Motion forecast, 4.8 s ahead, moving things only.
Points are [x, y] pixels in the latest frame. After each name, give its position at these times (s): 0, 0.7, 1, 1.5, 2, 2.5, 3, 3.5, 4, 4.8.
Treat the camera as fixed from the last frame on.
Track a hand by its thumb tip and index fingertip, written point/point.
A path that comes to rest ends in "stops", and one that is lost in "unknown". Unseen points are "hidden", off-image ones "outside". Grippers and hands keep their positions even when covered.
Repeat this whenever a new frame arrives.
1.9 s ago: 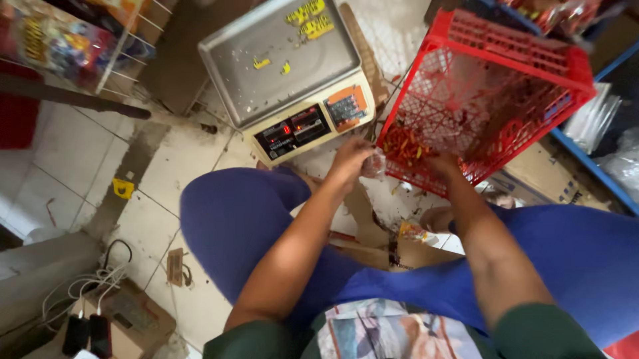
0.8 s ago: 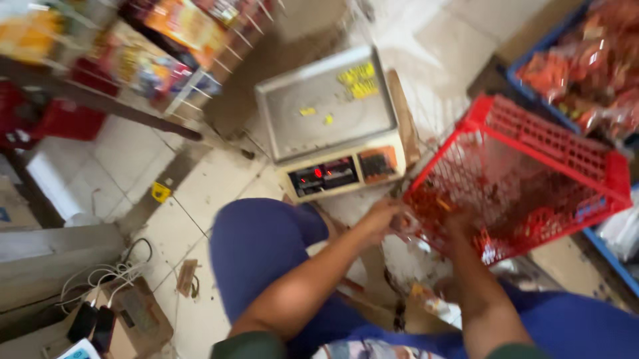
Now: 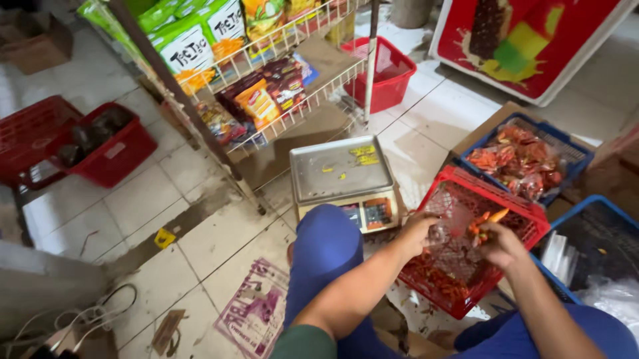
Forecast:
small clear plastic bag: [435, 236] [446, 233] [445, 236] [452, 249] [451, 252] [426, 231] [408, 260] [347, 172] [349, 162] [365, 181]
handful of red and orange chilies: [483, 227] [481, 234] [464, 239] [463, 243] [462, 243] [419, 217] [380, 194] [344, 172] [348, 163] [362, 181]
left hand: [439, 219]/[441, 217] [448, 215]/[449, 212] [448, 216]/[447, 216] [455, 230]/[456, 229] [451, 226]/[454, 220] [416, 225]/[416, 217] [409, 232]/[408, 227] [381, 207]/[363, 198] [402, 235]/[394, 231] [398, 219]/[369, 195]
right hand: [479, 221]/[478, 216] [481, 229]/[476, 219] [465, 232]/[459, 228] [461, 233]/[456, 233] [466, 226]/[453, 227] [426, 238]/[429, 219] [408, 258]/[408, 263] [379, 183]/[377, 180] [419, 242]/[416, 240] [385, 185]/[382, 182]

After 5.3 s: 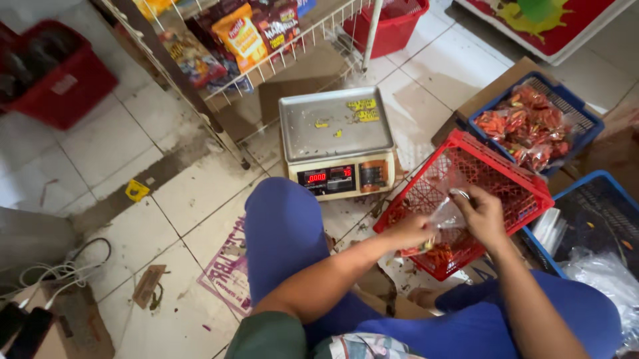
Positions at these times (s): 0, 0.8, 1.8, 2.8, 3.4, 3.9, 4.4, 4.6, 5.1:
small clear plastic bag: [437, 221] [432, 209] [417, 223] [414, 230] [416, 231] [412, 219] [422, 221] [426, 226] [420, 224]
handful of red and orange chilies: [417, 247] [400, 237] hidden [411, 238] [410, 238] hidden hidden hidden hidden
left hand: [438, 231]/[445, 226] [421, 222]/[419, 226] [414, 221]/[413, 213] [418, 222]/[412, 222] [428, 211]/[431, 208] [411, 207]/[413, 201] [420, 211]/[430, 203] [424, 220]/[448, 208] [418, 214]/[413, 210]
right hand: [458, 196]/[454, 189] [489, 200]/[485, 190] [432, 226]/[426, 222] [444, 205]/[440, 207] [436, 215]/[430, 209] [418, 217]/[421, 210] [428, 211]/[425, 206] [428, 221]/[426, 215] [423, 214]/[421, 212]

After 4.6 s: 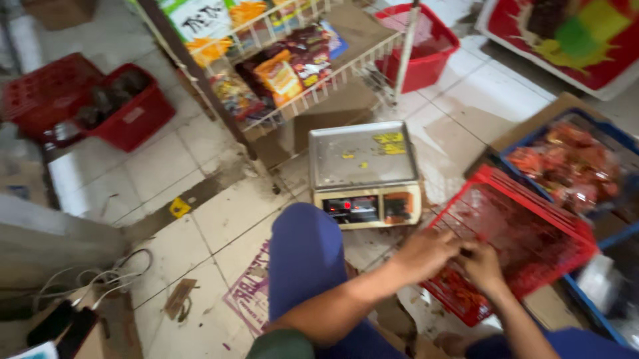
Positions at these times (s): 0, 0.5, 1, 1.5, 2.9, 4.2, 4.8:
small clear plastic bag: [451, 262] [445, 260] [438, 260] [443, 262] [445, 261] [449, 247] [450, 273]
handful of red and orange chilies: hidden hidden hidden [441, 270] [444, 268] hidden [441, 284]
left hand: [447, 256]/[472, 245] [441, 249]/[437, 245] [439, 239]/[436, 237] [442, 242]/[442, 239] [442, 246]/[446, 239] [464, 247]/[455, 235] [470, 257]/[466, 253]
right hand: [454, 257]/[452, 251] [448, 250]/[447, 247] [446, 251]/[444, 249] [457, 252]/[452, 243] [452, 247]/[452, 242] [447, 250]/[448, 245] [485, 239]/[482, 239]

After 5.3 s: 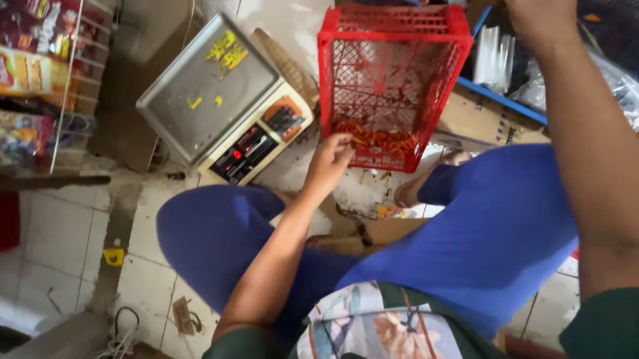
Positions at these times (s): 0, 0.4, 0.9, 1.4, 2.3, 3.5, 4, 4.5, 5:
small clear plastic bag: hidden hidden hidden [372, 92] [365, 97] [364, 153] [365, 146] [359, 150] [335, 137]
left hand: [352, 148]/[349, 134] [363, 155]/[362, 146] [371, 150]/[370, 140] [359, 123]/[361, 113] [332, 125]/[334, 121] [345, 137]/[348, 133] [353, 141]/[349, 141] [349, 137]/[349, 138] [341, 129]/[345, 126]
right hand: outside/[501, 8] [482, 74]/[504, 66] [491, 40]/[506, 40] [391, 98]/[387, 95] [411, 66]/[411, 63] [361, 130]/[356, 116] [369, 109]/[372, 119] [357, 117]/[365, 121] [339, 142]/[342, 134]

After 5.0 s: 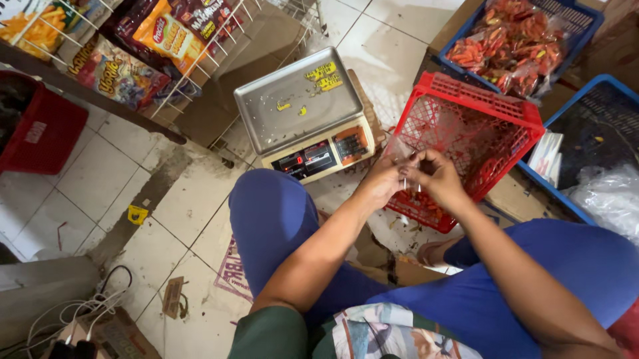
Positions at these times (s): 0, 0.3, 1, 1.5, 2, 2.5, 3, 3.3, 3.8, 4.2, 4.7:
small clear plastic bag: [403, 165] [413, 161] [399, 170] [380, 171] [378, 167] [383, 169] [388, 167] [388, 166] [394, 166] [409, 163] [419, 166]
handful of red and orange chilies: hidden hidden hidden hidden hidden hidden hidden [414, 177] [427, 173] [447, 155] [436, 155]
left hand: [411, 160]/[413, 159] [403, 151]/[402, 149] [392, 168]/[387, 162] [375, 170]/[370, 165] [374, 169]/[371, 165] [376, 170]/[373, 165] [381, 167]/[378, 164] [384, 169]/[379, 165] [391, 164]/[383, 158] [409, 153]/[403, 150] [421, 148]/[417, 140]
right hand: [407, 170]/[412, 164] [431, 162]/[436, 162] [422, 175]/[420, 170] [413, 183]/[419, 170] [388, 180]/[383, 167] [389, 182]/[384, 171] [415, 190]/[408, 179] [415, 189]/[410, 180] [422, 178]/[421, 173] [443, 153]/[439, 144] [430, 158]/[429, 151]

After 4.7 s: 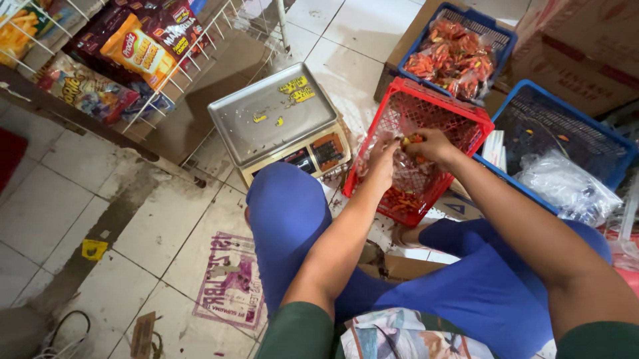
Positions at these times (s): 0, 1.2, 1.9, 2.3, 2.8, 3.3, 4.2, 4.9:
small clear plastic bag: [397, 160] [411, 168] [408, 179] [404, 179] [404, 183] [407, 180] [404, 174] [377, 178]
handful of red and orange chilies: [412, 147] [423, 153] [414, 166] [415, 157] [406, 184] [410, 184] [406, 184] hidden
left hand: [397, 142]/[393, 136] [416, 145]/[413, 134] [409, 150]/[409, 143] [402, 152]/[403, 151] [395, 159]/[397, 158] [396, 150]/[397, 151] [396, 159]/[393, 149] [372, 171]/[369, 168]
right hand: [407, 150]/[406, 144] [418, 140]/[413, 140] [414, 150]/[411, 153] [417, 144]/[408, 146] [404, 165]/[398, 156] [414, 164]/[406, 159] [413, 157]/[416, 152] [408, 184]/[410, 184]

